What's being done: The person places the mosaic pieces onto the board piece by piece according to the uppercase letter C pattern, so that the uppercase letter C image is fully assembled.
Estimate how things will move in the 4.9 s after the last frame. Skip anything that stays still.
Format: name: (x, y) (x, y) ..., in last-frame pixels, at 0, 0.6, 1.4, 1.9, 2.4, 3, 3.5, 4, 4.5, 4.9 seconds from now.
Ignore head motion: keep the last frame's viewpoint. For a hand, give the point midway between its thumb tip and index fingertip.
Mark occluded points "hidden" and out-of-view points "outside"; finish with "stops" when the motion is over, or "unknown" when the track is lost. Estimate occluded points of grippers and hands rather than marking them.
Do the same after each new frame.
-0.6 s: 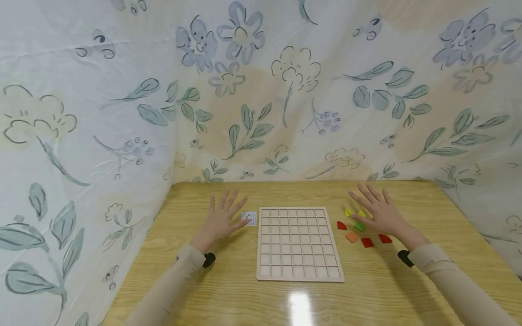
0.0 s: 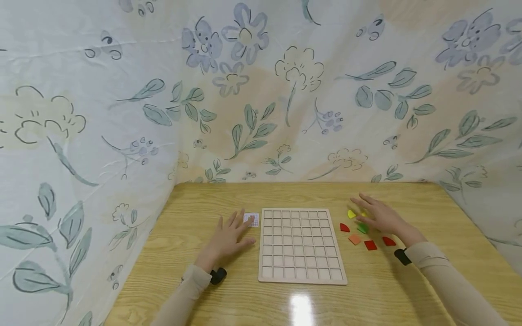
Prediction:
yellow quarter-circle tile: (352, 214) (352, 214) (350, 213) (349, 211) (339, 205) (327, 206) (315, 208) (305, 210) (298, 213) (291, 215)
left hand: (255, 229) (263, 251) unknown
right hand: (357, 210) (355, 214) (354, 213) (353, 212) (345, 207) (332, 208) (320, 210) (310, 212) (302, 215) (296, 217)

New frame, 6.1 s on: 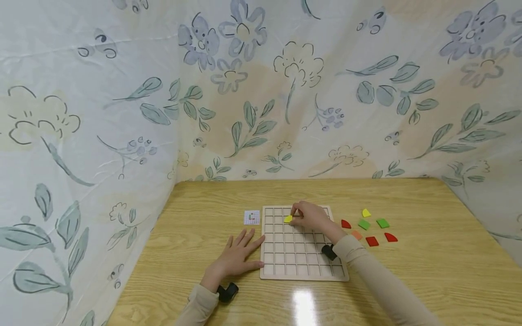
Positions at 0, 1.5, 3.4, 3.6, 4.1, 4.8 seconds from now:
right hand: (292, 221) (295, 220) (346, 231) (350, 234) (365, 239) (378, 244)

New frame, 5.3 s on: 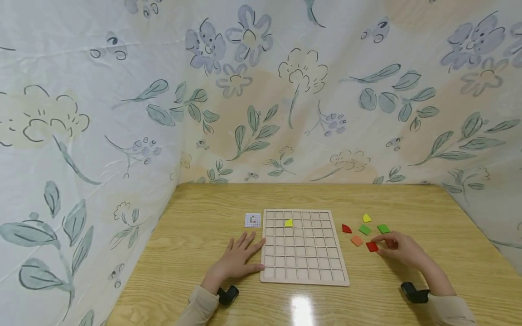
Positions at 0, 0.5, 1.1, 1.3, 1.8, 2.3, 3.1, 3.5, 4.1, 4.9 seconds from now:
red square tile: (372, 246) (367, 244) (350, 237) (343, 233) (329, 228) (319, 225) (303, 223) (298, 223) stops
right hand: (377, 249) (372, 246) (355, 238) (350, 235) (335, 231) (324, 227) (308, 224) (303, 224) (302, 225) (306, 224)

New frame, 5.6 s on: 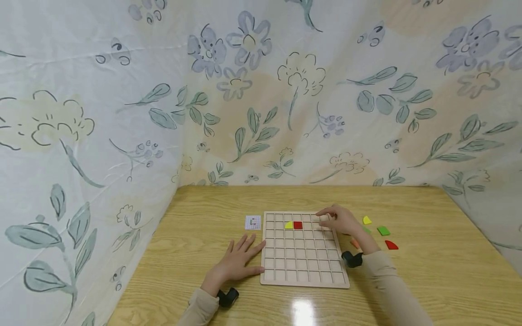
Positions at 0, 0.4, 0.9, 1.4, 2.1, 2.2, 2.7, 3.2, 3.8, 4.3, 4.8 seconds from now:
yellow quarter-circle tile: (367, 220) (367, 220) (367, 220) (367, 220) (367, 220) (367, 220) (366, 220) (363, 217) (355, 216) (346, 216) (336, 215)
right hand: (320, 220) (328, 219) (340, 219) (356, 219) (370, 221) (370, 221) (370, 222) (368, 218) (361, 218) (351, 218) (341, 218)

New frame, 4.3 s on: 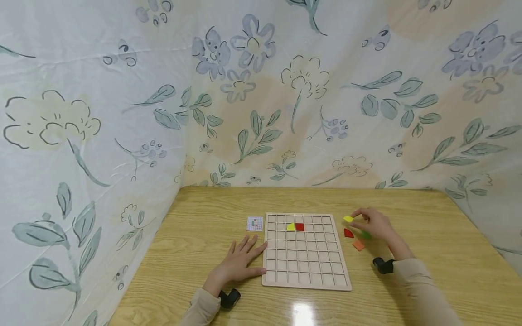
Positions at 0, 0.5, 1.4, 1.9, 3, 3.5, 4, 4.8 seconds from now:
yellow quarter-circle tile: (348, 219) (338, 218) (324, 220) (317, 223) (311, 226) stops
right hand: (353, 221) (343, 220) (329, 223) (322, 226) (316, 230) (314, 230) (315, 227) (332, 227)

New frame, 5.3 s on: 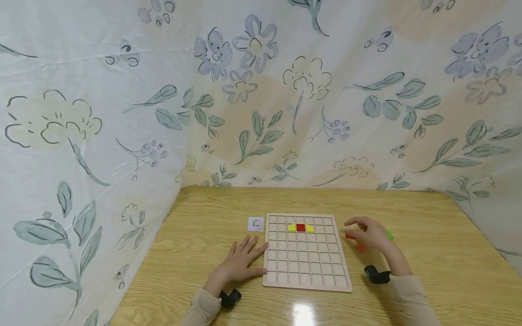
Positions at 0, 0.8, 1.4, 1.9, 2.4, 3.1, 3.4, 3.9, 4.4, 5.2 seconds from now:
green square tile: (389, 235) (389, 235) (389, 235) (389, 235) (387, 235) (386, 233) (382, 230) (369, 226) (356, 225) (334, 229)
right hand: (349, 229) (371, 232) (387, 235) (391, 237) (393, 236) (392, 235) (386, 231) (373, 227) (360, 227) (338, 231)

